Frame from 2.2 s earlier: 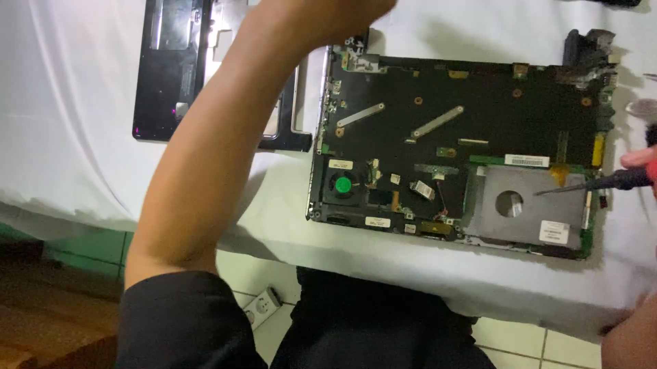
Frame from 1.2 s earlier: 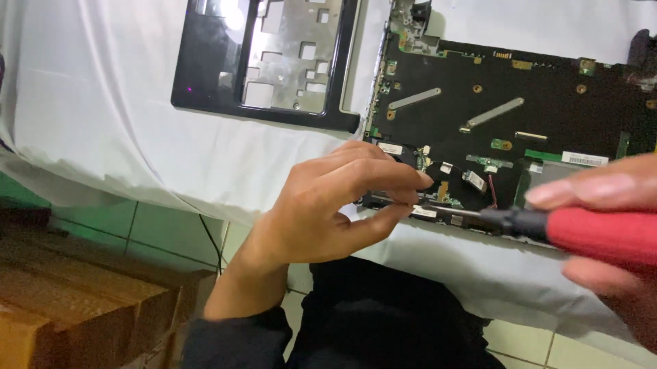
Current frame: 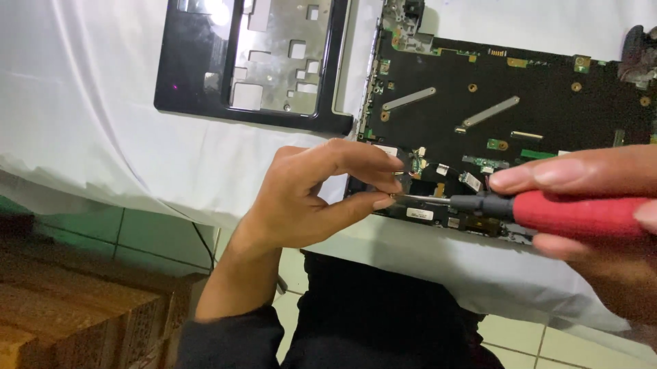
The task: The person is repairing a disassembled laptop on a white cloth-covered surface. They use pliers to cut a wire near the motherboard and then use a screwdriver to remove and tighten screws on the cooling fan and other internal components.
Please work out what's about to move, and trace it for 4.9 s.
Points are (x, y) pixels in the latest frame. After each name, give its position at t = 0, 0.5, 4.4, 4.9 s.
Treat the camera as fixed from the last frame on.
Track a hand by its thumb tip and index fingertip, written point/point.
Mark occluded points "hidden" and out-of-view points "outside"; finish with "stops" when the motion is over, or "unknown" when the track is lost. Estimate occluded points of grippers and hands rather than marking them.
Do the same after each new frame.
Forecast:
red and black screwdriver: (534, 210) (435, 211) hidden hidden
left hand: (394, 202)/(395, 164) (366, 183)/(373, 167) (522, 4)/outside (506, 50)/outside
right hand: (545, 241)/(560, 180) (434, 243)/(448, 217) unknown

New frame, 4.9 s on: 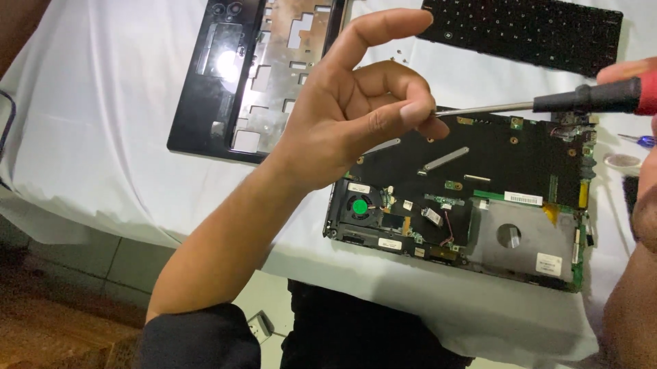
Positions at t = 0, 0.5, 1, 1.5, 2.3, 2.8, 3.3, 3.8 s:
red and black screwdriver: hidden (550, 155) (383, 225) (357, 225) (327, 219) (345, 202) (402, 169) hidden
left hand: (420, 113)/(422, 26) (402, 149)/(403, 94) (322, 235)/(327, 192) (313, 233)/(322, 202) (338, 234)/(297, 170) (326, 226)/(328, 186) (353, 201)/(347, 194) (422, 88)/(419, 100)

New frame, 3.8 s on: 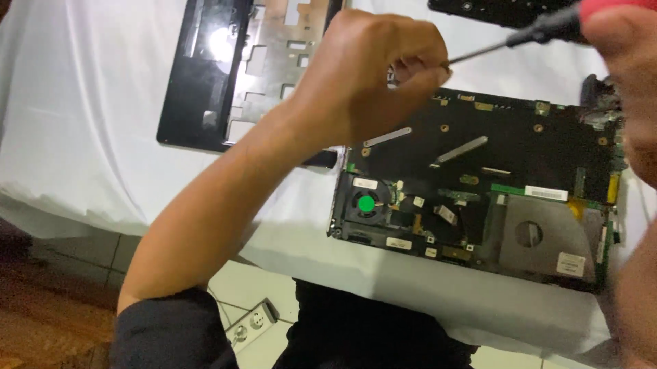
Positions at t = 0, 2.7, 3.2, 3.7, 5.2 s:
left hand: (433, 67)/(429, 82) (407, 225)/(398, 236) (406, 225)/(395, 229) (398, 242)/(393, 228) (432, 219)/(456, 192)

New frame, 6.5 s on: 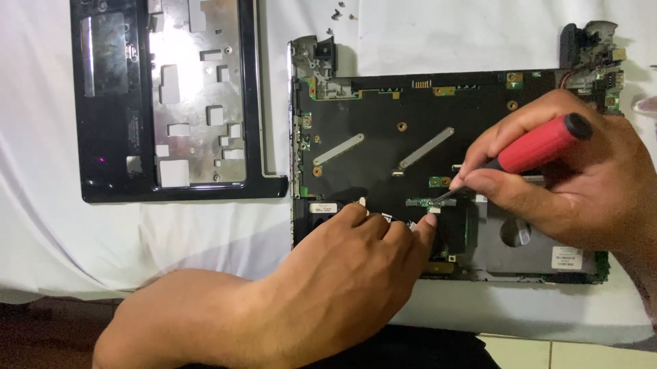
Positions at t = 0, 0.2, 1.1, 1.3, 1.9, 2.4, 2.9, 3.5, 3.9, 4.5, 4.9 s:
red and black screwdriver: (513, 158) (511, 158) (505, 137) (506, 132) (503, 133) (501, 130) (495, 129) (497, 129) (493, 128) (521, 121) outside
left hand: (404, 254)/(434, 217) (407, 253)/(433, 216) (406, 254)/(433, 218) (408, 254)/(435, 218) (408, 253)/(434, 216) (406, 256)/(431, 220) (421, 204)/(399, 184) (419, 202)/(404, 182) (419, 201)/(406, 182) (412, 204)/(411, 182) (423, 202)/(442, 111)
right hand: (466, 172)/(486, 147) (465, 173)/(484, 148) (469, 147)/(472, 152) (471, 142)/(473, 149) (472, 146)/(486, 131) (468, 145)/(479, 132) (467, 142)/(474, 138) (462, 145)/(473, 134) (457, 149)/(467, 145) (483, 142)/(490, 142) outside

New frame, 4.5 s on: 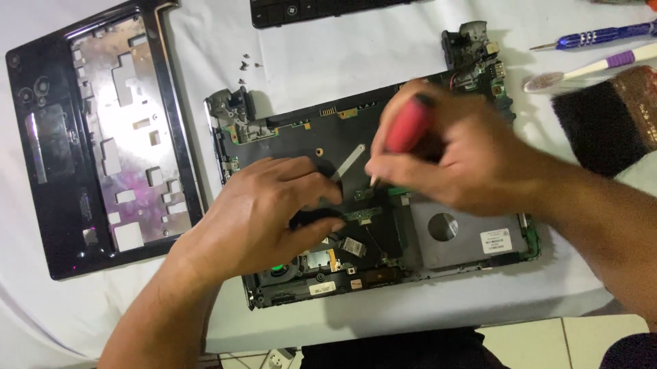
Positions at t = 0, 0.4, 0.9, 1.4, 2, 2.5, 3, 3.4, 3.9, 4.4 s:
red and black screwdriver: (402, 133) outside (522, 22) (515, 16) (557, 7) (559, 199) (557, 192) (560, 193) (566, 184) (566, 187)
left hand: (339, 223)/(335, 203) (350, 219)/(345, 134) (354, 218)/(347, 134) (351, 220)/(346, 138) (379, 294)/(397, 183) (378, 288)/(395, 177) (376, 288)/(398, 179) (378, 288)/(395, 180) (351, 206)/(360, 152) (231, 47)/(255, 49)
right hand: (376, 158)/(384, 156) outside (497, 47)/(522, 32) (490, 48)/(501, 32) (514, 37)/(529, 39) (553, 208)/(545, 183) (543, 199)/(541, 173) (541, 198)/(539, 175) (541, 188)/(539, 174) (544, 192)/(543, 170)

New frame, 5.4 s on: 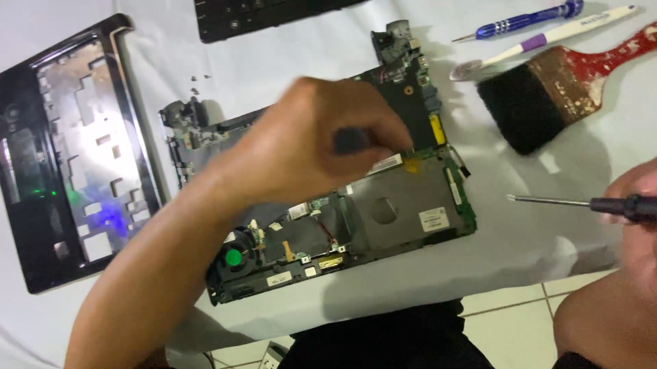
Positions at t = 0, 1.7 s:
red and black screwdriver: (621, 206) (577, 209)
left hand: (388, 156)/(401, 144) (459, 174)/(460, 169)
right hand: outside/(634, 200) (597, 210)/(562, 185)

